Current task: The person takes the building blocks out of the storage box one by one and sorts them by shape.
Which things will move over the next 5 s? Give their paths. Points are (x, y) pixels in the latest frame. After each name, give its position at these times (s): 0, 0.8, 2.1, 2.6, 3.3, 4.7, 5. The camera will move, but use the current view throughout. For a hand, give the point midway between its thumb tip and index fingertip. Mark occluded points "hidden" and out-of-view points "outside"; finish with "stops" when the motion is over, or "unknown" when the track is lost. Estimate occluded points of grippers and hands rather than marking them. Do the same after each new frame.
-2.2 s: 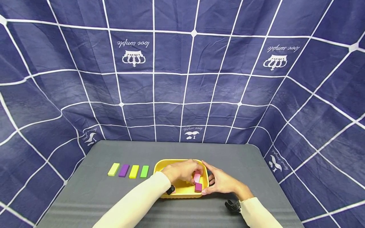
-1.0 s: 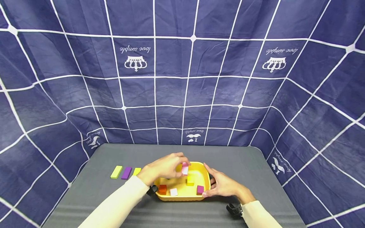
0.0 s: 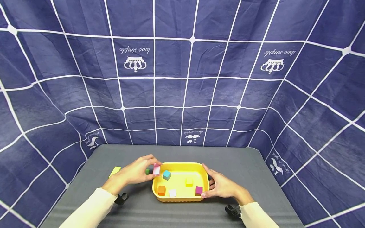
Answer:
pink rectangular block: (157, 170) (136, 167) (108, 169) (105, 173) (104, 173) hidden (105, 171)
left hand: (156, 173) (134, 169) (104, 172) (102, 175) (102, 175) (127, 165) (139, 166)

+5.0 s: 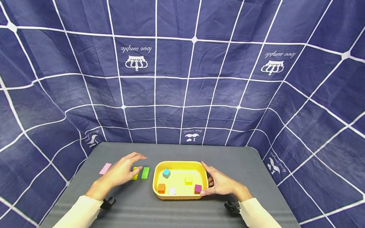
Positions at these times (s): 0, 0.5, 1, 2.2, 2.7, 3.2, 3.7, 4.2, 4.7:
yellow cube block: (188, 181) (188, 181) (188, 181) (188, 179) (187, 177) (181, 173) (170, 170) (161, 170) (150, 171)
left hand: (140, 165) (163, 170) (184, 175) (188, 184) (187, 180) (180, 176) (169, 174) (159, 174) (149, 174)

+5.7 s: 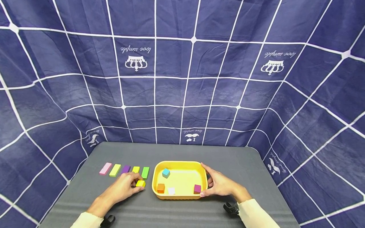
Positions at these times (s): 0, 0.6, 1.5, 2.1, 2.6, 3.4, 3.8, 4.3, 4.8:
teal cube block: (165, 173) (165, 173) (165, 173) (165, 173) (165, 173) (174, 176) stops
left hand: (140, 189) (141, 190) (144, 179) (162, 175) (169, 177) (172, 180) (173, 180) (174, 179) (172, 177)

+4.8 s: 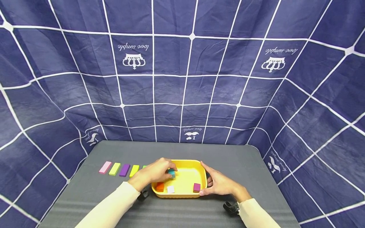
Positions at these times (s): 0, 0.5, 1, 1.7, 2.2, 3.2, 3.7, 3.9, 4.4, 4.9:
teal cube block: (171, 173) (166, 172) (160, 172) (146, 172) (133, 175) (127, 182) (127, 186) (127, 187) stops
left hand: (171, 176) (165, 175) (158, 174) (145, 174) (131, 176) (126, 183) (126, 186) (126, 187) (127, 185) (139, 177)
right hand: (198, 179) (197, 176) stops

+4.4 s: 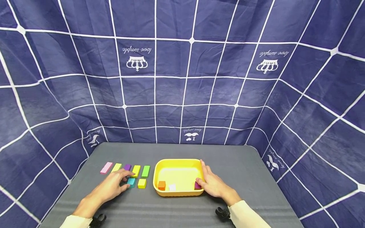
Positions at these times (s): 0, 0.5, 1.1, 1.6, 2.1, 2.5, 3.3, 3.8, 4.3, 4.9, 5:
pale pink cube block: (172, 187) (172, 187) (172, 187) (172, 187) (174, 186) (174, 185) (173, 176) (169, 176) (162, 174) (149, 172) (146, 172)
left hand: (129, 184) (141, 174) (164, 179) (173, 189) (172, 191) (172, 190) (173, 178) (167, 179) (161, 177) (147, 174) (143, 174)

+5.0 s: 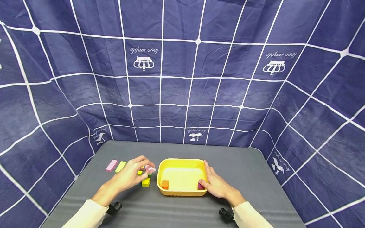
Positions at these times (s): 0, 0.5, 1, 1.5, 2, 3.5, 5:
pale pink cube block: (150, 170) (138, 170) (130, 172) (125, 176) (125, 179) hidden (124, 176)
left hand: (147, 172) (135, 173) (128, 175) (123, 179) (124, 180) (147, 171) (165, 188)

